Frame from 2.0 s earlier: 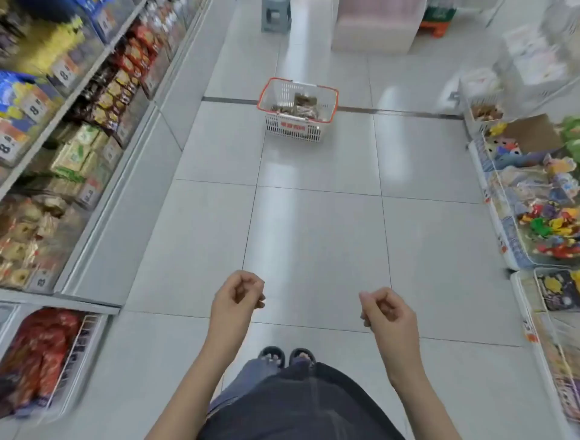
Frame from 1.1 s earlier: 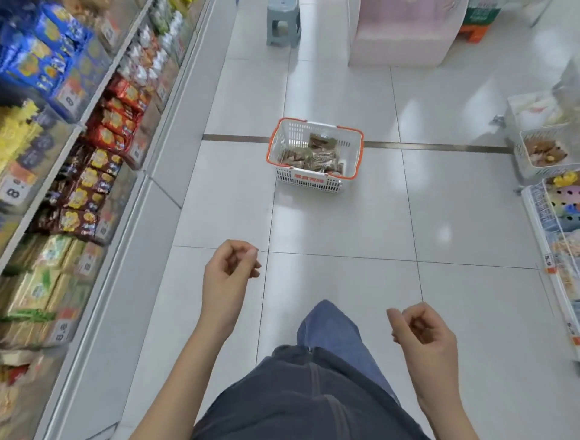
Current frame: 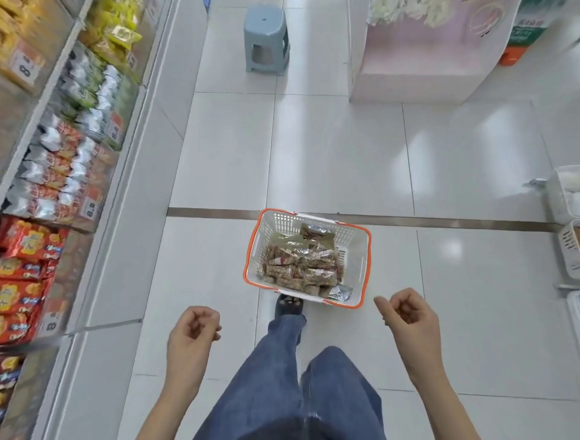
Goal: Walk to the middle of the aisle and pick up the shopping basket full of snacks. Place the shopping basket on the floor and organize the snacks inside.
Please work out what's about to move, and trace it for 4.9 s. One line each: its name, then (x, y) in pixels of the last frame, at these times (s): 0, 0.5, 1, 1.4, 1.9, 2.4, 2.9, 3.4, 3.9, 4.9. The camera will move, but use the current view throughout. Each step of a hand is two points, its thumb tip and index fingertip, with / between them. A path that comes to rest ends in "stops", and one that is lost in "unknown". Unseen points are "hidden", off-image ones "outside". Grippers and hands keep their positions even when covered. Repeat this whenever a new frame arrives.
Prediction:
white shopping basket with orange handles: (307, 259) (307, 259) (313, 257) (305, 231) (259, 106) (224, 9) outside outside outside outside
stack of brown Sablé pouches: hidden (288, 228) (291, 240) (282, 213) (228, 91) outside outside outside outside outside
brown Sablé pouch: (317, 235) (317, 235) (316, 233) (310, 203) (267, 76) outside outside outside outside outside
bunch of clear-wrapped nut bars: (301, 269) (301, 269) (300, 267) (295, 240) (252, 127) (216, 25) outside outside outside outside
left hand: (217, 313)/(217, 317) (256, 249)/(238, 236) (257, 248)/(254, 250) (249, 218)/(243, 223) (176, 105)/(159, 110) (147, 1)/(131, 6) outside outside outside outside
right hand: (375, 298)/(391, 314) (352, 265)/(369, 252) (357, 266)/(361, 269) (360, 232)/(364, 236) (344, 89)/(353, 100) outside/(314, 1) outside outside outside outside

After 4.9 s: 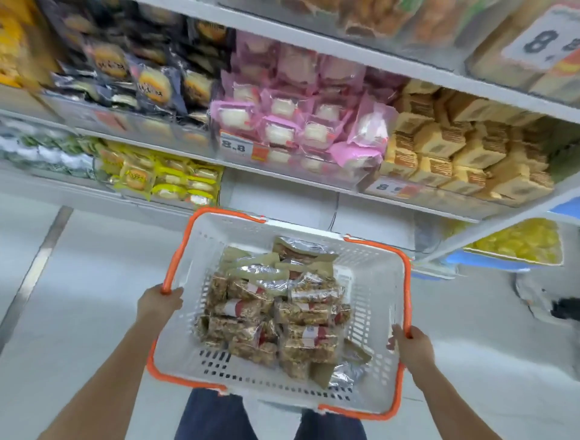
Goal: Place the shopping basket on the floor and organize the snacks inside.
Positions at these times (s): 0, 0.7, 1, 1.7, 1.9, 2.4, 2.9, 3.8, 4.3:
white shopping basket with orange handles: (283, 313) (297, 300) (294, 293) (294, 296) stops
stack of brown Sablé pouches: (256, 269) (279, 272) (277, 272) (278, 286) (278, 289) (282, 296) stops
brown Sablé pouch: (304, 251) (305, 262) (299, 261) stops
bunch of clear-wrapped nut bars: (276, 322) (290, 309) (286, 300) (284, 304) (285, 305) (285, 306) (284, 303) (292, 303) (290, 300)
left hand: (181, 290)/(180, 297) (228, 291)/(225, 292) (234, 279)/(232, 284) (240, 277)/(227, 269) (246, 281)/(228, 267) (265, 283)/(259, 263) (265, 312)/(271, 278) (267, 313)/(270, 281) (291, 299)/(281, 280)
right hand: (396, 325)/(394, 338) (364, 311)/(361, 314) (353, 299)/(352, 305) (347, 294)/(356, 291) (345, 297)/(357, 286) (319, 282)/(330, 266) (298, 321)/(289, 286) (319, 300)/(330, 275) (289, 300)/(296, 270)

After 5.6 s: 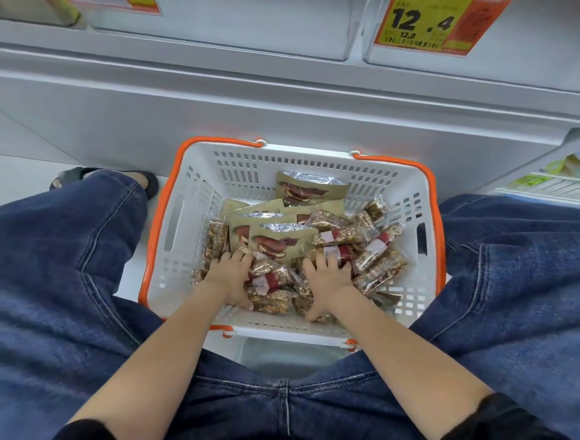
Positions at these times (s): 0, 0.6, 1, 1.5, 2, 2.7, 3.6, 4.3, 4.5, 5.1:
bunch of clear-wrapped nut bars: (313, 270) (310, 278) (303, 275) (318, 271) (357, 259) (336, 249) (336, 249) (336, 249) (336, 249) (329, 265)
left hand: (253, 305)/(251, 254) (263, 318)/(261, 276) (257, 294)/(249, 244) (271, 290)/(263, 239) (368, 297)/(369, 236) (240, 256)/(212, 217) (241, 303)/(233, 279) (237, 316)/(235, 298) (234, 316)/(232, 298) (251, 291)/(247, 275)
right hand: (308, 317)/(304, 256) (325, 323)/(310, 284) (314, 268)/(305, 254) (352, 255)/(338, 205) (395, 207)/(383, 181) (282, 260)/(273, 226) (255, 307)/(262, 270) (252, 310)/(262, 279) (251, 306)/(257, 294) (360, 265)/(359, 204)

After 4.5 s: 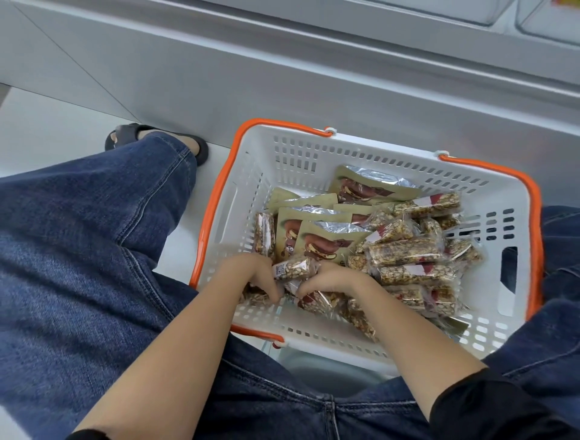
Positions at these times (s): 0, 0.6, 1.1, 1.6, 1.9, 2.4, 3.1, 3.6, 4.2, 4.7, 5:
clear-wrapped nut bar with red label: hidden hidden (280, 257) (280, 257) (281, 260) (288, 265) (357, 247) (346, 221) (451, 184) (447, 205) (450, 209)
clear-wrapped nut bar with red label: hidden (293, 294) (293, 294) (293, 294) (293, 294) (293, 294) (298, 294) (304, 251) (391, 264) stops
bunch of clear-wrapped nut bars: (410, 260) (393, 273) (439, 277) (428, 278) (416, 275) stops
left hand: (275, 306)/(271, 284) (300, 287)/(293, 266) (412, 294)/(452, 257) (397, 289)/(426, 249) (268, 243)/(260, 228) (275, 265)/(271, 252) (283, 296)/(289, 281) (301, 250)/(291, 246) (360, 251)/(355, 235) (297, 275)/(290, 254) (301, 273)/(289, 255)
right hand: (293, 298)/(297, 285) (425, 279)/(435, 210) (570, 178)/(560, 164) (454, 210)/(441, 192) (338, 249)/(329, 233) (315, 262)/(303, 241) (380, 255)/(363, 239) (360, 235)/(357, 219) (421, 196)/(455, 181) (408, 210)/(432, 178) (393, 210)/(412, 176)

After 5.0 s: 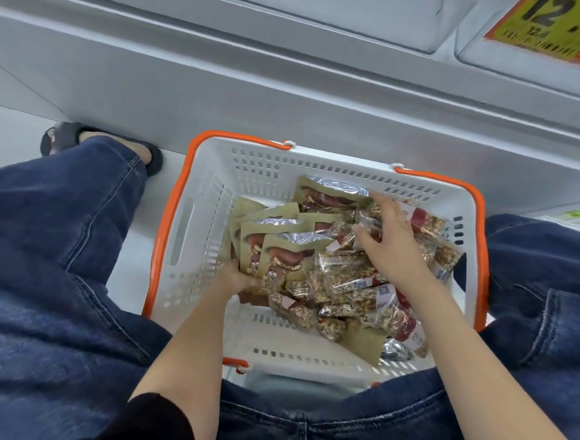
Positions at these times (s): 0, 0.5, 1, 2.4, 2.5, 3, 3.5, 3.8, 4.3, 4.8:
stack of brown Sablé pouches: (276, 249) (272, 245) (251, 235) (268, 272) (266, 270) (255, 261) (267, 241) (257, 241) (250, 241) (257, 238)
left hand: (267, 287)/(255, 267) (250, 267)/(243, 248) (233, 228)/(226, 229) (272, 218)/(275, 215) (269, 213)/(269, 218) (230, 199)/(225, 206) (230, 223)/(233, 219) (226, 242)/(245, 202) (204, 221)/(210, 194) (215, 218)/(219, 183)
right hand: (353, 223)/(370, 189) (331, 228)/(337, 198) (241, 325)/(253, 250) (299, 353)/(274, 305) (302, 339)/(277, 301) (295, 258)/(282, 242) (291, 214)/(282, 209) (260, 209)/(247, 205) (319, 203)/(318, 187) (282, 296)/(272, 284)

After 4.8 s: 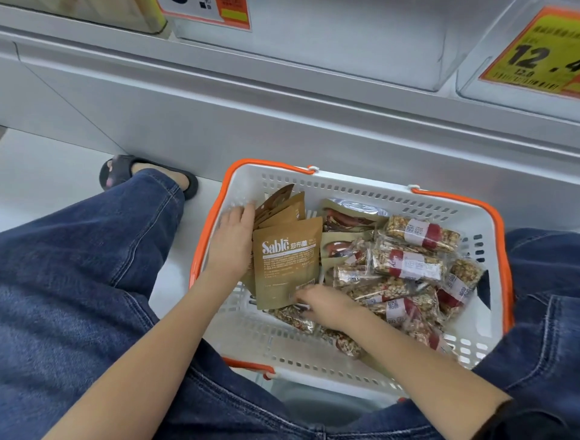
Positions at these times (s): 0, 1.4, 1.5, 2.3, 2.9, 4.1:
stack of brown Sablé pouches: (283, 254) (270, 244) stops
brown Sablé pouch: (352, 216) (352, 216) (352, 216) (352, 216) (358, 218) (312, 180)
brown Sablé pouch: (342, 248) hidden hidden (340, 246) (341, 247) (306, 248)
bunch of clear-wrapped nut bars: (399, 295) (379, 297) (378, 297) (394, 304) (396, 296) (390, 302)
left hand: (246, 234)/(251, 203) (351, 252)/(317, 249) (354, 250)/(320, 244) (332, 257)/(327, 236) (321, 245)/(330, 237) (263, 222)/(265, 220)
right hand: (305, 311)/(296, 299) (398, 290)/(389, 254) (397, 287)/(389, 251) (374, 310)/(353, 290) (376, 308)/(361, 296) (345, 259)/(357, 255)

